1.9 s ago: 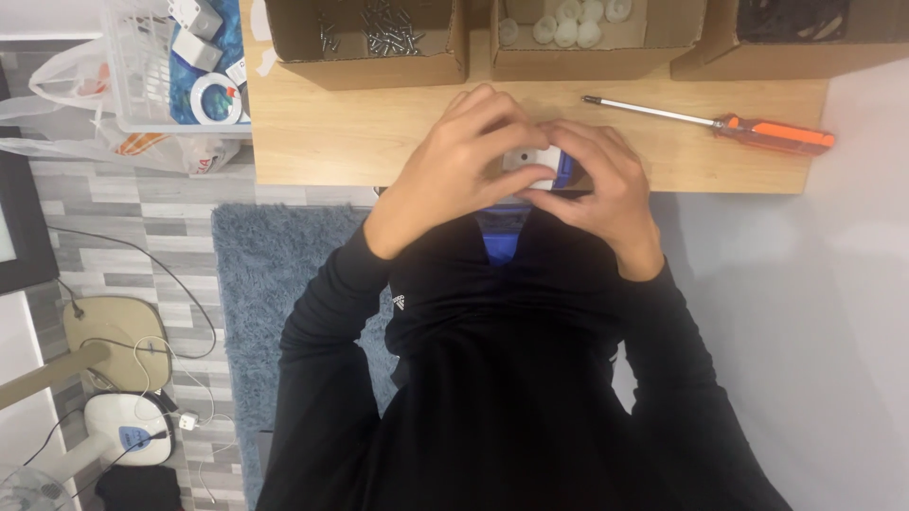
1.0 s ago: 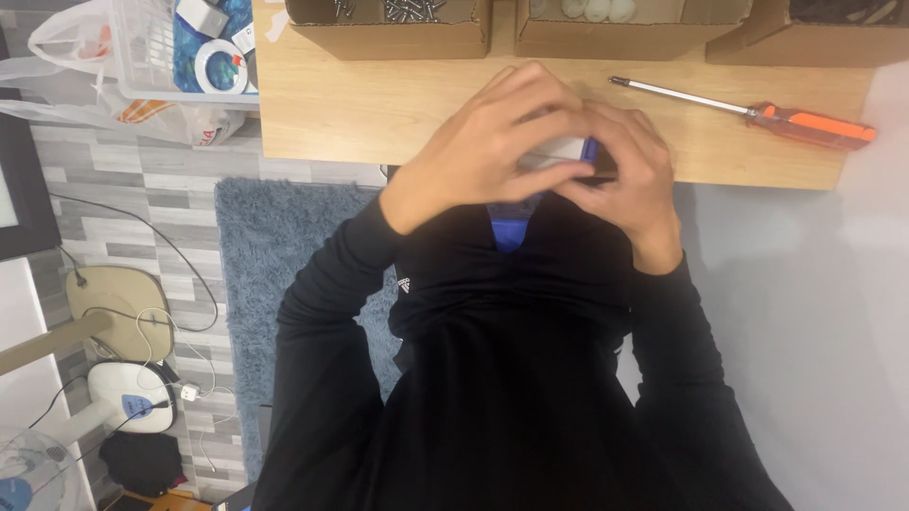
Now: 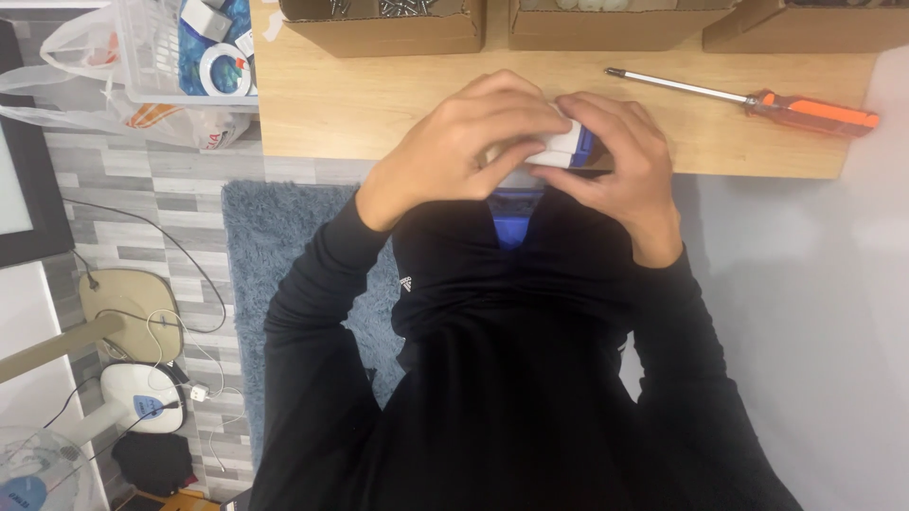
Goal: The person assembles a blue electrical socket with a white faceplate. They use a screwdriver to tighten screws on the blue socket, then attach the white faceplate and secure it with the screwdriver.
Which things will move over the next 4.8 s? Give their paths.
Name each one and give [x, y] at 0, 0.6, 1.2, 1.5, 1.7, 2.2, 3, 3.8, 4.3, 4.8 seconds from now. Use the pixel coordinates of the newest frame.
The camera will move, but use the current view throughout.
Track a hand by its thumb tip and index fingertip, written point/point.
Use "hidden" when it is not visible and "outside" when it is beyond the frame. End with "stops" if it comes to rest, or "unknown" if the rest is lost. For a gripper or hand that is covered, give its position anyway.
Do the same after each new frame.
white and blue socket: [561, 146] [558, 146] [559, 143] [560, 141] [561, 140] [552, 138] [555, 141] [509, 119] stops
orange-handled screwdriver: [746, 101] [746, 101] [746, 101] [746, 101] [746, 101] [746, 101] [748, 102] [705, 190] [672, 190] [664, 191]
round white plastic cap: [540, 129] [541, 132] [542, 128] [542, 126] [546, 119] [600, 17] hidden hidden hidden hidden
left hand: [543, 143]/[563, 132] [546, 150]/[575, 127] [545, 145]/[577, 116] [559, 143]/[567, 123] [575, 141]/[562, 111] [607, 8]/[576, 21] [595, 180]/[584, 125] [544, 148]/[532, 95] stops
right hand: [526, 160]/[567, 106] [529, 158]/[567, 108] [527, 159]/[565, 108] [525, 159]/[569, 104] [526, 161]/[564, 107] [527, 166]/[568, 108] [768, 125]/[801, 89] [756, 225]/[775, 207] [733, 215]/[742, 197] [721, 198]/[722, 189]

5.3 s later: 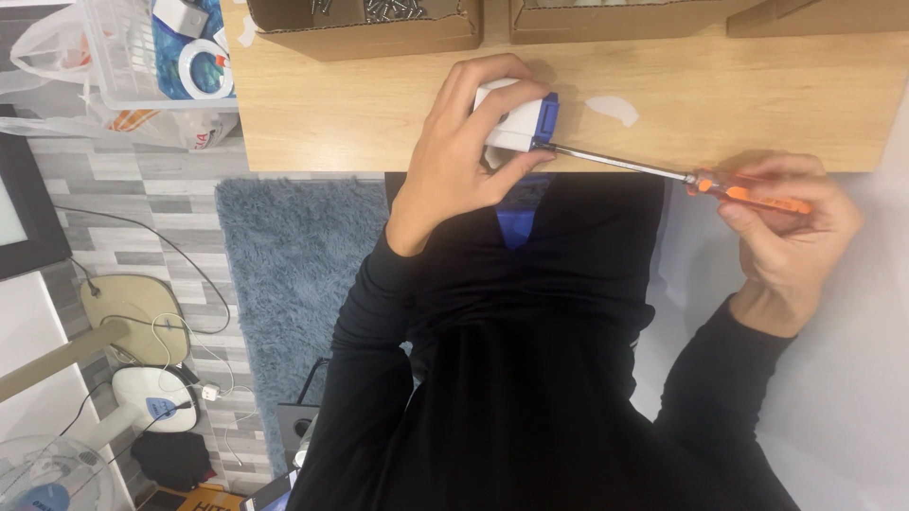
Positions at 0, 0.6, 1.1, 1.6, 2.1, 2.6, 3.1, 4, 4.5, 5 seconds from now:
left hand: [556, 148]/[544, 90] [559, 147]/[545, 90] [559, 144]/[546, 92] [561, 145]/[547, 91] [560, 146]/[545, 92] [561, 144]/[548, 91] [560, 144]/[548, 90] [561, 142]/[550, 88] [563, 141]/[548, 87] [553, 129]/[548, 75]
right hand: [723, 206]/[756, 187] [742, 200]/[750, 189] [750, 180]/[730, 185] [725, 213]/[757, 180] [745, 203]/[756, 191] [758, 175]/[739, 185] [738, 205]/[758, 174] [758, 171]/[737, 189] [736, 201]/[770, 192] [755, 185]/[761, 172]

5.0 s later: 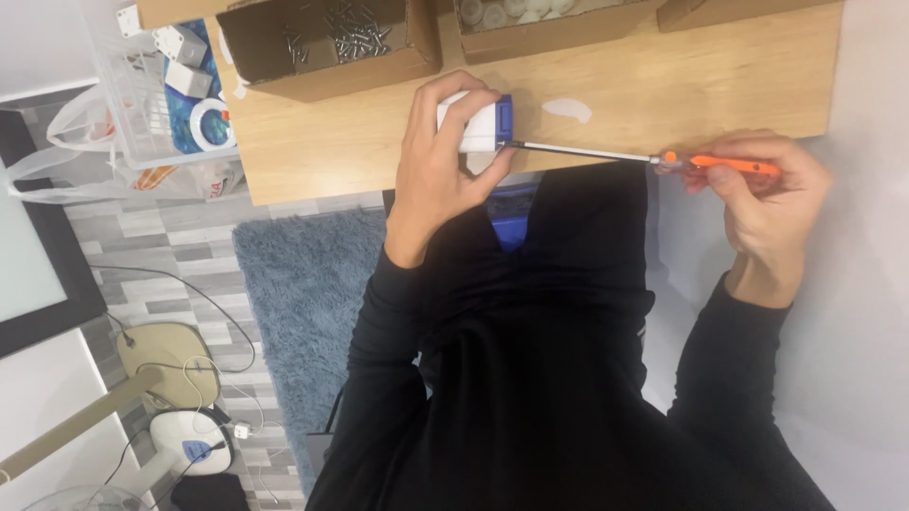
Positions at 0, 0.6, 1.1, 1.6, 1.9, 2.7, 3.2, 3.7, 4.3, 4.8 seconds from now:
white and blue socket: [476, 124] [474, 122] [481, 120] [480, 118] [477, 117] [457, 123] [458, 120] [466, 128] [473, 136] [474, 138]
orange-handled screwdriver: [649, 159] [640, 157] [636, 167] [641, 167] [655, 173] [650, 163] [680, 144] [690, 133] [666, 158] [661, 161]
left hand: [510, 138]/[494, 93] [506, 138]/[492, 91] [504, 140]/[494, 90] [516, 141]/[496, 88] [512, 149]/[508, 126] [391, 76]/[384, 65] [483, 140]/[464, 120] [509, 156]/[483, 95] [507, 159]/[498, 120] [516, 165]/[505, 121]
right hand: [708, 165]/[713, 153] [703, 150]/[701, 156] [697, 159]/[690, 154] [688, 194]/[698, 199] [703, 198]/[718, 207] [702, 182]/[719, 192] [746, 157]/[763, 139] [771, 133]/[783, 129] [746, 153]/[758, 149] [738, 150]/[745, 147]

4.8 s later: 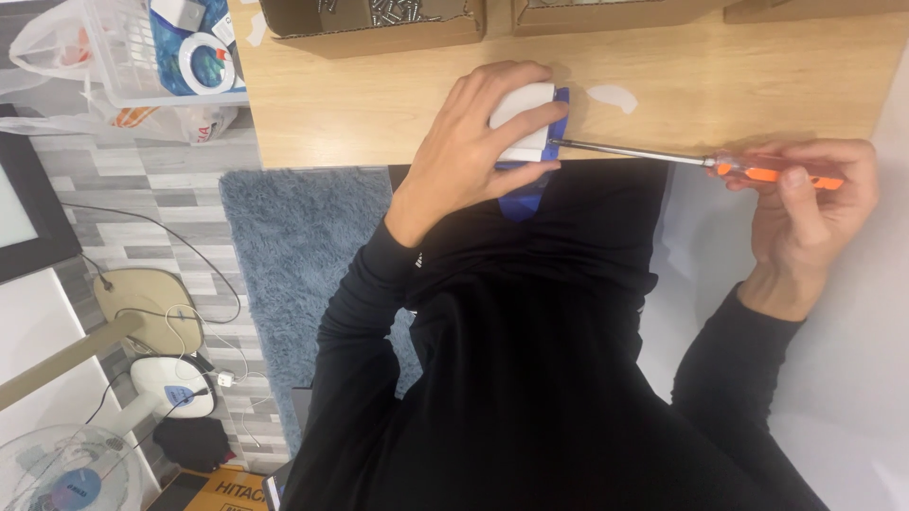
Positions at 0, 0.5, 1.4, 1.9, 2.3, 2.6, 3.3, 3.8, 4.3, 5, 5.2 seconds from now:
orange-handled screwdriver: [703, 162] [699, 166] [694, 167] [692, 171] [691, 171] [689, 170] [688, 171] [691, 168] [695, 171] [688, 177] [686, 182]
right hand: [788, 161]/[793, 158] [762, 172]/[781, 164] [750, 190]/[766, 162] [753, 183]/[769, 169] [760, 177]/[759, 167] [771, 163]/[748, 159] [772, 155]/[749, 160] [766, 166]/[755, 156] [752, 194]/[769, 165] [772, 179]/[745, 171] [758, 178]/[747, 178]

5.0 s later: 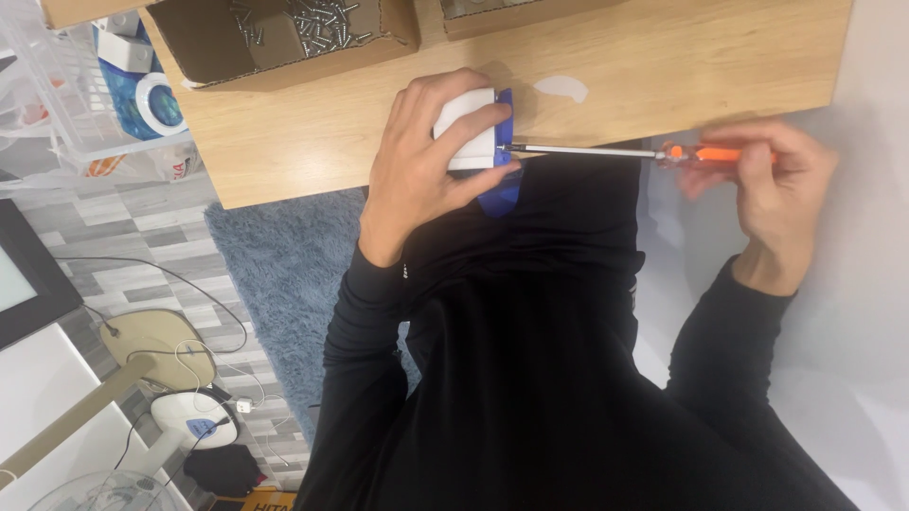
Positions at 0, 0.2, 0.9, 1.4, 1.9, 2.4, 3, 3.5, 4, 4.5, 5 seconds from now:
orange-handled screwdriver: [653, 153] [654, 158] [654, 158] [663, 149] [678, 150] [700, 141] [715, 121] [696, 128] [686, 138] [674, 143] [667, 146]
left hand: [522, 155]/[502, 108] [521, 155]/[502, 108] [522, 155]/[502, 108] [521, 163]/[503, 111] [503, 154]/[508, 145] [321, 55]/[313, 45] [511, 150]/[485, 78] [523, 157]/[491, 95] [515, 146]/[491, 124] [508, 150]/[498, 130] [498, 152]/[507, 130]
right hand: [736, 145]/[711, 139] [724, 144]/[715, 145] [724, 146]/[713, 142] [708, 170]/[739, 180] [727, 174]/[768, 187] [747, 165]/[790, 179] [804, 139]/[813, 124] [809, 119]/[814, 119] [797, 132]/[806, 127] [782, 140]/[793, 130] [743, 142]/[762, 133]

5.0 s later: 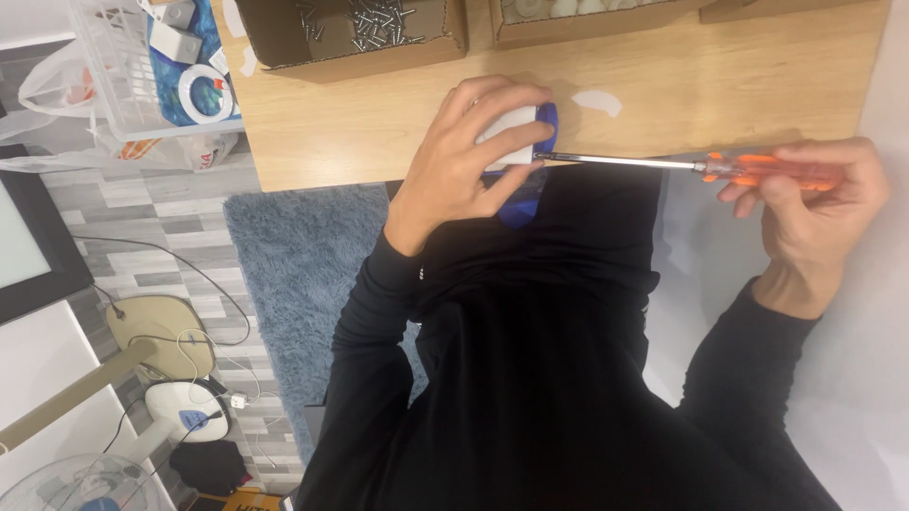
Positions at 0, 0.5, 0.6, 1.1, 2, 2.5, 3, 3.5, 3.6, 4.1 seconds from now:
right hand: [768, 166]/[788, 159] [742, 187]/[774, 170] [734, 189]/[773, 177] [754, 160]/[754, 169] [748, 173]/[751, 161] [776, 161]/[746, 151] [750, 178]/[771, 160] [757, 169]/[756, 157] [753, 178]/[760, 161] [764, 159]/[755, 155]

